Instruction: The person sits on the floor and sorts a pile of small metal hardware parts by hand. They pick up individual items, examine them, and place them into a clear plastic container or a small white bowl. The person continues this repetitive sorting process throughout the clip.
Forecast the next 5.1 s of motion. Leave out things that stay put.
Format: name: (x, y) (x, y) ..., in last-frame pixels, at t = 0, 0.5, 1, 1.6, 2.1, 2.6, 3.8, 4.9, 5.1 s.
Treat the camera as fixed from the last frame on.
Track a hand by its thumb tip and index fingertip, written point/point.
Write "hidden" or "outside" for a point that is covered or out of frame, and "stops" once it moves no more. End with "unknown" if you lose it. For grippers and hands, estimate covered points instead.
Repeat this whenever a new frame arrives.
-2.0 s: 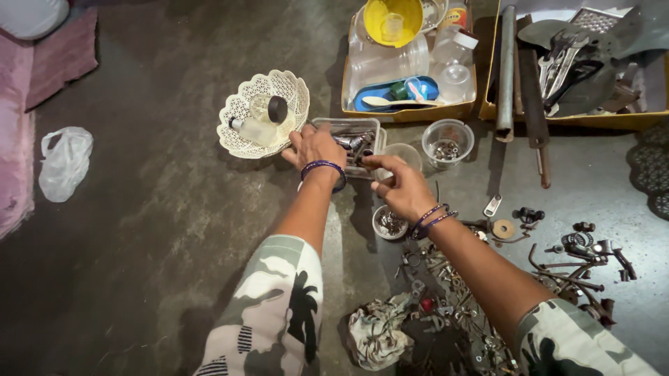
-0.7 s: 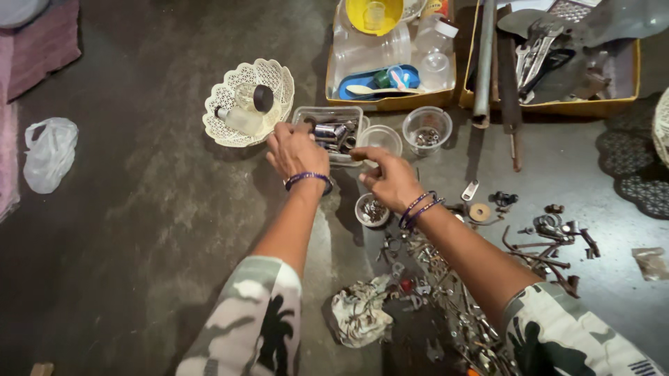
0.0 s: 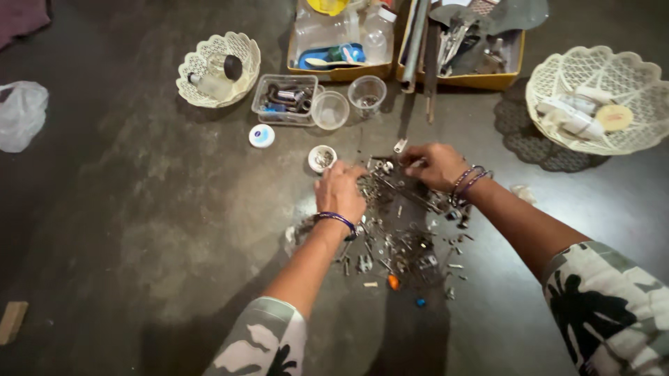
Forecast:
small dark metal fitting: hidden (440, 185) (437, 182) (411, 172) (383, 173) (330, 150) hidden hidden hidden
left hand: (353, 192)/(365, 174) (380, 216)/(395, 196) (390, 182)/(405, 160) (407, 180)/(410, 161) (377, 177)/(382, 161) (326, 152)/(323, 144) (302, 140)/(302, 122) (371, 188)/(386, 159) (366, 212)/(380, 181)
right hand: (408, 172)/(402, 159) (456, 191)/(451, 179) (449, 191)/(443, 179) (432, 172)/(424, 153) (401, 178)/(398, 176) (345, 156)/(340, 147) (334, 138)/(332, 131) (389, 161)/(388, 141) (376, 182)/(377, 161)

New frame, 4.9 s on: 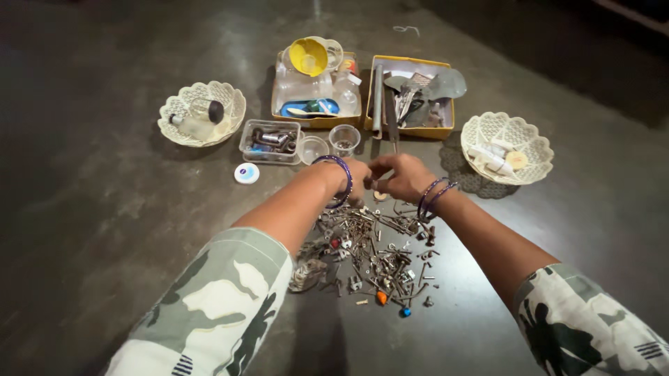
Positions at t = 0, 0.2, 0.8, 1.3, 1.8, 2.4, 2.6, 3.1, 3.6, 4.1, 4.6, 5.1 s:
metal bolt with collar: hidden hidden hidden hidden hidden hidden hidden (374, 229) (373, 228) (346, 206) (279, 161) (265, 152)
left hand: (357, 209)/(366, 187) (354, 229)/(361, 205) (354, 244)/(367, 234) (361, 231)/(377, 219) (369, 244)/(389, 237) (376, 240)/(389, 232) (372, 241)/(377, 227) (371, 221)/(383, 216) (364, 224)/(378, 214) (341, 191)/(345, 195) (257, 156)/(258, 149) (244, 158)/(246, 138)
right hand: (372, 187)/(369, 173) (361, 204)/(360, 188) (359, 233)/(362, 224) (391, 256)/(394, 247) (417, 275)/(419, 264) (408, 282)/(409, 264) (408, 274)/(411, 264) (379, 242)/(380, 237) (381, 241)/(384, 236) (352, 211)/(351, 215) (288, 167)/(288, 172) (277, 154)/(276, 144)

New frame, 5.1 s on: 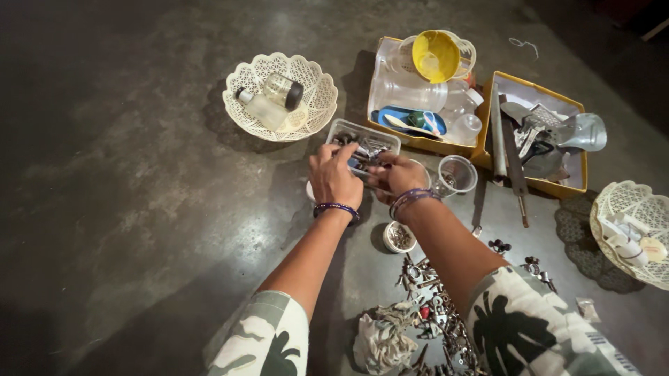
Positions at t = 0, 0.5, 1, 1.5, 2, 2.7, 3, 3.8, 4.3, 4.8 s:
small silver fastener: hidden hidden hidden hidden (481, 274) (551, 306) (547, 307) (382, 172) hidden hidden
left hand: (345, 170)/(355, 145) (373, 184)/(386, 162) (427, 228)/(444, 220) (422, 265)/(435, 259) (473, 279)/(472, 270) (547, 304)/(554, 294) (545, 306)/(565, 296) (389, 176)/(383, 164) (373, 169)/(376, 152) (437, 218)/(449, 202)
right hand: (382, 171)/(380, 155) (400, 190)/(394, 174) (449, 240)/(443, 229) (475, 290)/(466, 281) (496, 311)/(494, 290) (546, 313)/(541, 295) (552, 313)/(543, 294) (423, 228)/(414, 214) (424, 233)/(418, 222) (471, 268)/(463, 253)

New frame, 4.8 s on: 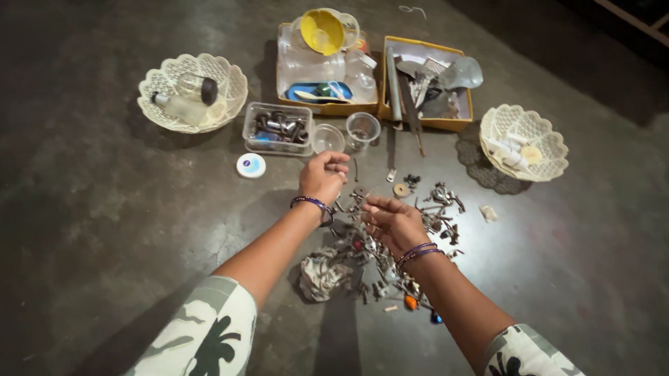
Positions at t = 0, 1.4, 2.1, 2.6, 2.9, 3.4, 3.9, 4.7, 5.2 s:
round metal socket fitting: (440, 194) (444, 206) (431, 220) (386, 197) (329, 173) (300, 133) stops
left hand: (340, 175)/(346, 160) (398, 197)/(408, 191) (422, 218)/(428, 209) (376, 195)/(383, 186) (319, 171)/(323, 165) (275, 142)/(277, 133) (287, 151)/(289, 142) (287, 172)/(286, 144) (300, 177)/(296, 152)
right hand: (374, 209)/(368, 200) (440, 207)/(441, 204) (442, 216)/(426, 212) (394, 207)/(386, 198) (339, 179)/(333, 174) (299, 160)/(296, 142) (327, 182)/(324, 165) (325, 188)/(319, 174) (346, 195)/(340, 181)

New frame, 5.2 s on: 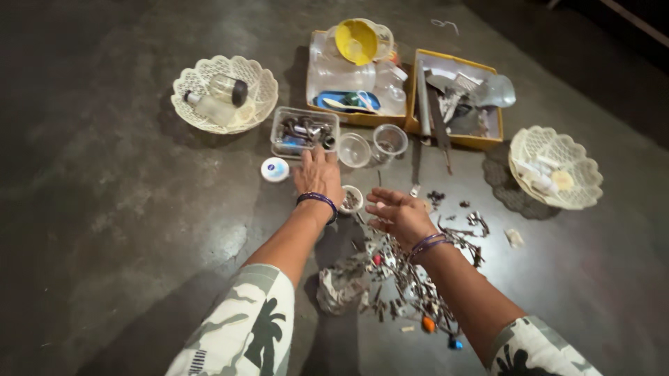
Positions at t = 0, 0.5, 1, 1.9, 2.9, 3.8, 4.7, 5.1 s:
left hand: (334, 185)/(332, 159) (400, 230)/(401, 216) (424, 255)/(429, 241) (406, 277)/(401, 263) (436, 265)/(437, 258) (444, 257)/(435, 259) (445, 264)/(441, 262) (438, 262)/(435, 260)
right hand: (379, 207)/(374, 192) (438, 240)/(432, 220) (458, 270)/(450, 251) (442, 286)/(439, 275) (451, 270)/(445, 263) (452, 269)/(453, 263) (458, 269)/(455, 270) (451, 266)/(444, 264)

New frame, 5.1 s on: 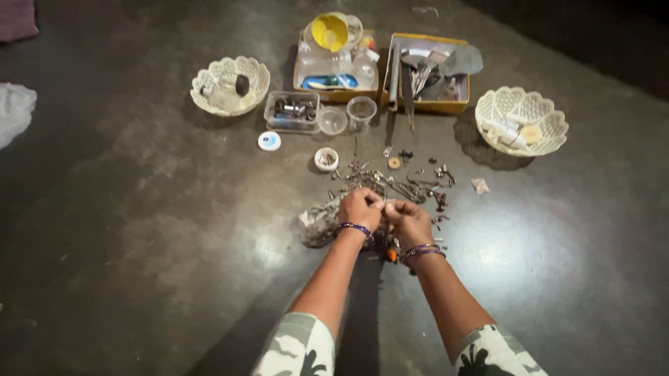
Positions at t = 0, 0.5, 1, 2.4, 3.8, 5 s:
small silver metal clip: (385, 205) (365, 177) (324, 148) hidden hidden hidden
left hand: (380, 204)/(378, 203) (340, 180)/(343, 177) (319, 146)/(323, 143) (260, 127)/(259, 117) (351, 182)/(360, 178) (359, 203)/(362, 194)
right hand: (390, 206)/(385, 206) (370, 182)/(368, 175) (332, 150)/(330, 142) (280, 132)/(277, 126) (387, 200)/(384, 192) (379, 205)/(379, 197)

